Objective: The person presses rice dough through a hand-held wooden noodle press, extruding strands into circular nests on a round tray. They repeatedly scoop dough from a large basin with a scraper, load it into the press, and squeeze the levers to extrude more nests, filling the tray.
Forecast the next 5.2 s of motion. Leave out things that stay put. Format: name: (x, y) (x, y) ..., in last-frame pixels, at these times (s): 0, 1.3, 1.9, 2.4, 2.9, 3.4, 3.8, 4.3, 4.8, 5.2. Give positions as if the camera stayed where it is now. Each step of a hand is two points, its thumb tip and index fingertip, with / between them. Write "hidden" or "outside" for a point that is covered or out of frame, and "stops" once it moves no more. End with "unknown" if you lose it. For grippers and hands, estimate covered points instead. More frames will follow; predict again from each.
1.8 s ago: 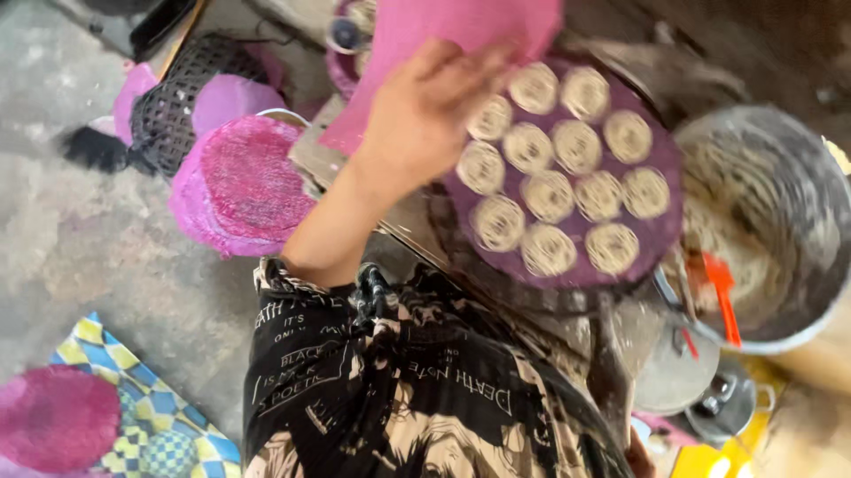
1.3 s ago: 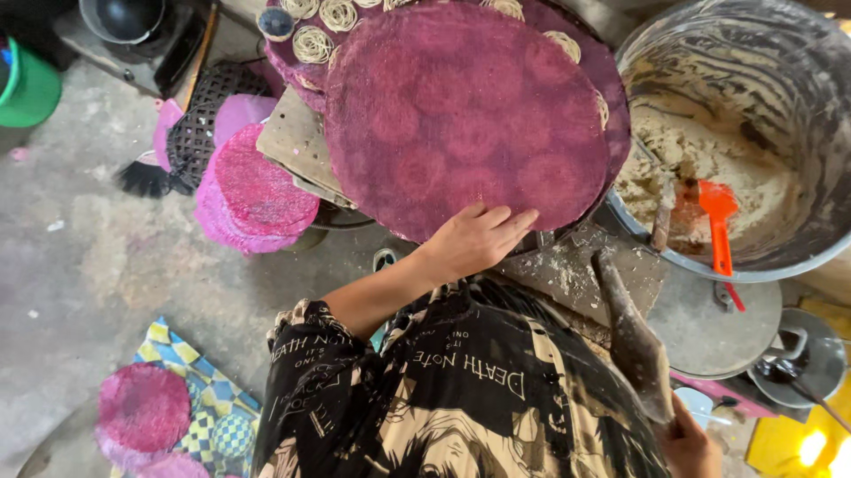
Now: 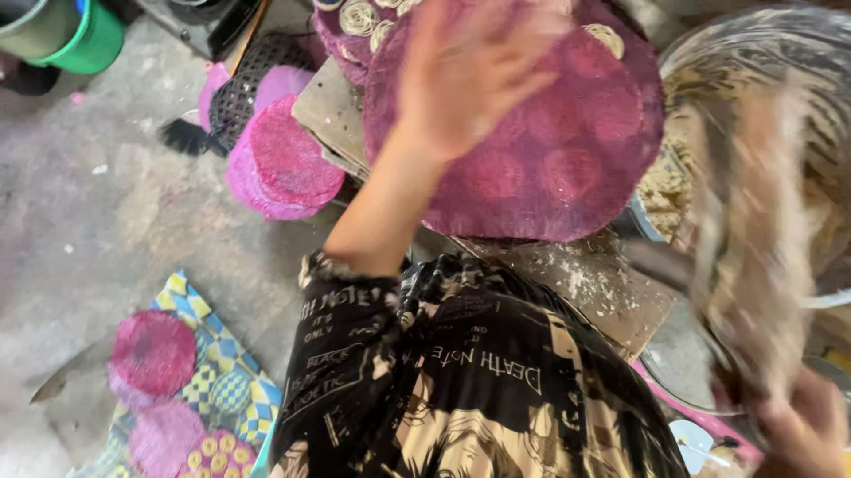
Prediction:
wooden press half with metal barrel: (705, 266) (805, 77) (753, 121) outside outside outside outside outside (730, 67) outside
wooden press half with plunger: (765, 239) outside outside outside outside outside outside outside (783, 133) (779, 146)
dough scraper with wooden handle: (680, 224) (680, 224) (680, 224) (680, 224) (762, 228) (844, 233) outside outside outside outside
left hand: (429, 10)/outside (742, 100)/(756, 70) (693, 128)/(706, 113) outside (744, 2)/outside (732, 4)/outside (695, 9)/outside (684, 21)/outside (755, 83)/(786, 38) (821, 129)/outside
right hand: (767, 393)/(733, 365) outside outside (799, 215)/(824, 196) (743, 256)/(739, 270) outside (759, 242)/(781, 234) (773, 201)/(773, 205) outside outside

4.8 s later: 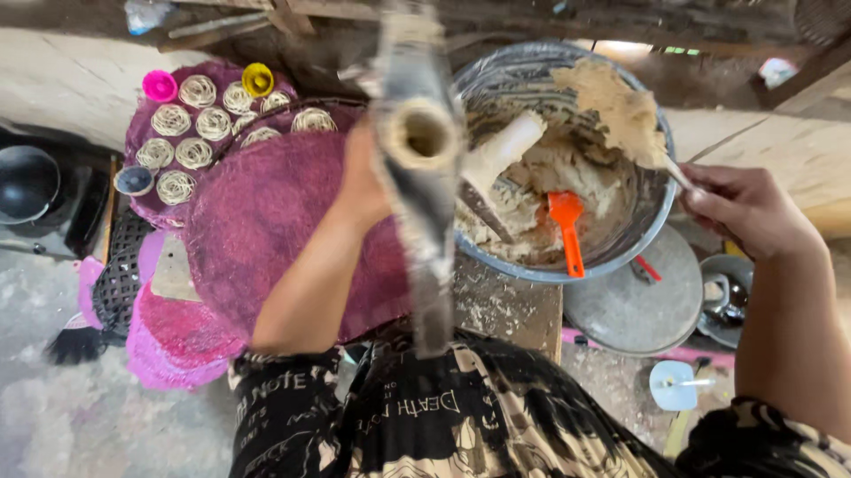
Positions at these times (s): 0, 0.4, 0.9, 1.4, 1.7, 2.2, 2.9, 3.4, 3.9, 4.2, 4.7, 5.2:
wooden press half with metal barrel: (419, 159) (545, 140) (518, 122) (563, 132) (518, 113) (545, 107) (499, 91) (539, 113) (550, 116) (502, 86) (346, 87) (225, 216)
wooden press half with plunger: (481, 186) (511, 176) (519, 182) (527, 188) (520, 214) (512, 178) (536, 165) (531, 169) (525, 174) (522, 177) (457, 156) (405, 309)
dough scraper with wooden handle: (636, 126) (668, 155) (672, 121) (645, 136) (702, 79) (682, 111) (725, 68) (625, 88) (607, 74) (592, 131) (595, 153) (504, 235)
left hand: (439, 163)/(442, 127) (528, 154)/(545, 107) (513, 119)/(516, 86) (556, 139)/(553, 99) (509, 110)/(503, 79) (534, 123)/(530, 89) (501, 82)/(500, 63) (524, 96)/(513, 76) (534, 112)/(533, 85) (502, 90)/(495, 59) (389, 108)/(388, 71) (300, 277)/(295, 216)
right hand: (690, 199)/(673, 178) (739, 182)/(716, 151) (731, 162)/(734, 125) (703, 135)/(692, 133) (772, 117)/(783, 95) (780, 133)/(784, 96) (748, 156)/(777, 129) (661, 149)/(677, 139) (631, 140)/(647, 133) (628, 180)/(638, 171) (622, 214)/(629, 197) (483, 294)/(383, 311)

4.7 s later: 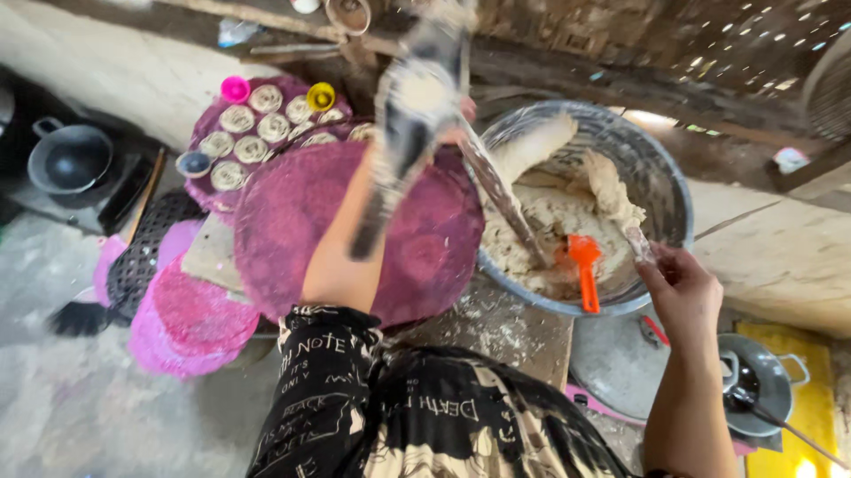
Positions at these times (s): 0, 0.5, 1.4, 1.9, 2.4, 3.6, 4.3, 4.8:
wooden press half with metal barrel: (415, 106) (306, 185) (389, 227) (395, 285) (422, 257) (426, 271) (362, 261) (385, 267)
wooden press half with plunger: (499, 179) (438, 298) (414, 228) (480, 263) (469, 250) (476, 293) (400, 248) (426, 255)
dough scraper with wooden handle: (618, 206) (530, 263) stops
left hand: (447, 129)/(452, 99) (354, 251)/(365, 194) (421, 283)/(410, 218) (330, 191)/(340, 169) (354, 126)/(385, 151) (339, 152)/(368, 187) (261, 153)/(308, 167) unknown
right hand: (640, 263)/(647, 249) (509, 301)/(412, 304) (410, 320)/(421, 242) (566, 385)/(471, 355) (525, 339)/(490, 313) (549, 399)/(533, 362) (475, 326)/(455, 308) (487, 336)/(482, 333)

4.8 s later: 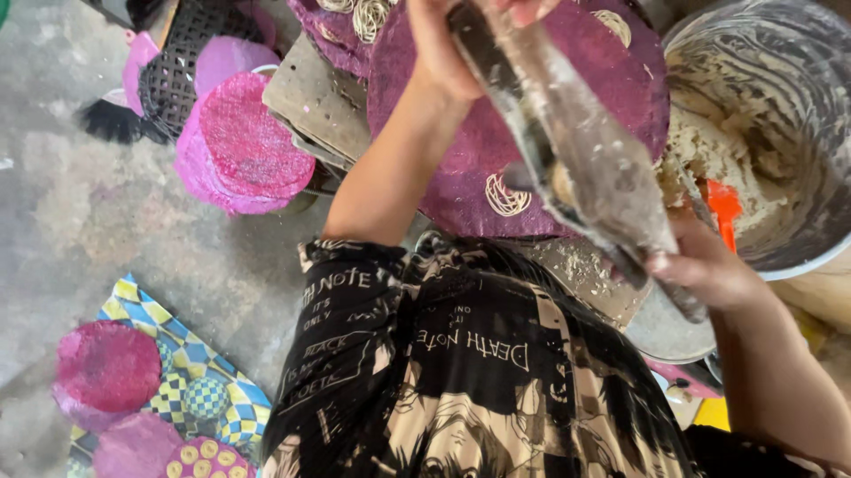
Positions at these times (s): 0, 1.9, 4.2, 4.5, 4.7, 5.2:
wooden press half with metal barrel: (539, 159) (457, 126) (735, 165) (649, 117) (661, 58) outside
wooden press half with plunger: (598, 159) (495, 111) (792, 257) outside outside (760, 60)
dough scraper with wooden handle: (695, 199) (695, 199) (695, 199) (695, 199) (695, 199) (704, 183)
right hand: (664, 271)/(627, 261) (578, 185)/(572, 203) outside outside outside (668, 221)/(672, 213)

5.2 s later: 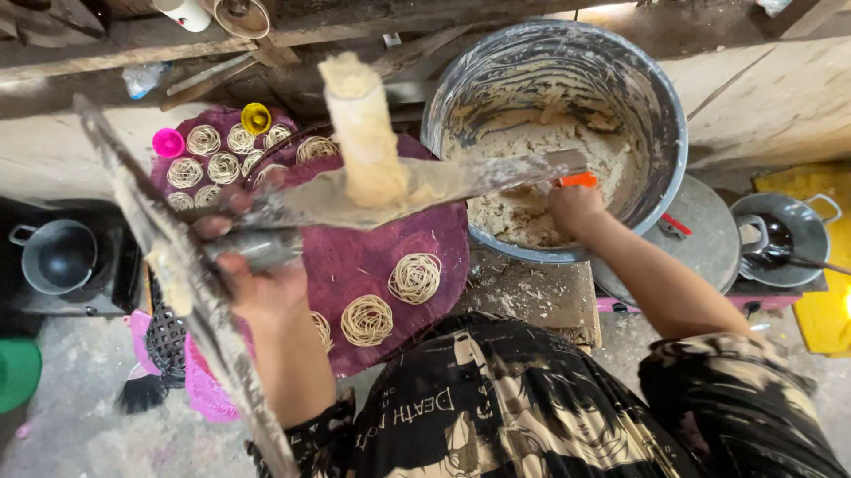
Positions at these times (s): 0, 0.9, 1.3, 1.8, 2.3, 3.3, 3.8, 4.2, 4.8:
wooden press half with metal barrel: (179, 279) (179, 273) (192, 289) (194, 328) (508, 233) (528, 211) (486, 191) (501, 191) (506, 199)
wooden press half with plunger: (379, 193) (368, 203) (384, 216) (394, 263) (444, 272) (503, 282) (509, 264) (538, 228) (537, 231)
dough scraper with wooden handle: (565, 170) (590, 176) (590, 175) (589, 173) (630, 217) (608, 245) (620, 162) (616, 200) (620, 245)
left hand: (230, 263)/(222, 233) (230, 266)/(218, 235) (247, 279)/(186, 237) (266, 318)/(241, 275) (503, 241)/(502, 203) (508, 217)/(512, 190) (486, 190)/(477, 160) (494, 200)/(484, 179) (498, 206)/(493, 183)
right hand: (562, 216)/(563, 205) (595, 193)/(606, 191) (578, 209)/(586, 199) (634, 199)/(625, 190) (714, 228)/(704, 232) (687, 243)/(681, 233) (716, 193)/(733, 185) (711, 208)/(717, 169) (593, 245)/(545, 232)

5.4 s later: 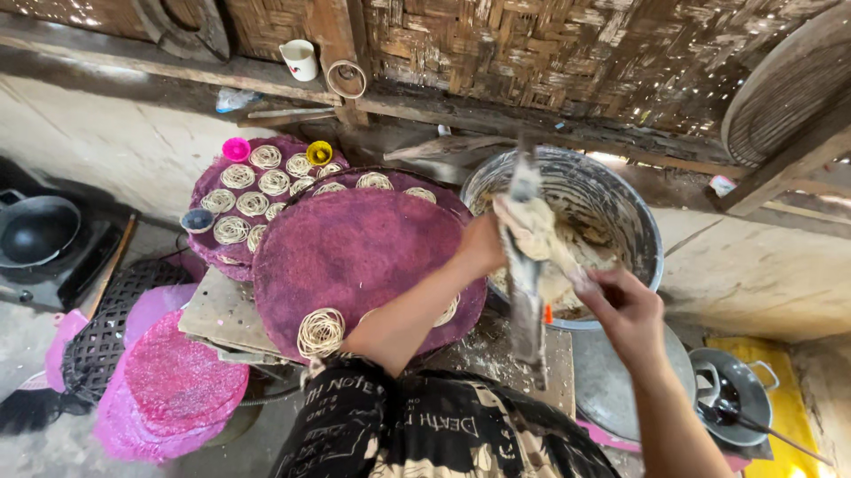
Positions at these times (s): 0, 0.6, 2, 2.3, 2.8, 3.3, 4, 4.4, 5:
wooden press half with metal barrel: (524, 252) (511, 241) (471, 211) (408, 174) (410, 251) (442, 245) (462, 244) (468, 227) (460, 231)
wooden press half with plunger: (537, 310) (530, 326) (515, 296) (504, 272) (564, 269) (481, 214) (548, 192) (515, 200) (505, 222)
dough scraper with wooden handle: (561, 259) (584, 257) (612, 223) (583, 280) hidden hidden hidden hidden hidden
left hand: (525, 248)/(509, 224) (506, 229)/(492, 212) (489, 243)/(499, 217) (448, 216)/(449, 193) (433, 289)/(460, 233) (445, 282)/(449, 248) (403, 184)/(432, 71) (401, 121)/(432, 117) (369, 125)/(406, 130)
right hand: (587, 294)/(593, 280) (607, 286)/(617, 271) (637, 274)/(642, 262) (579, 277)/(572, 266) (610, 285)/(531, 265) (498, 321)/(512, 242) (636, 286)/(524, 302) (569, 246)/(520, 259) (577, 288)/(554, 284)

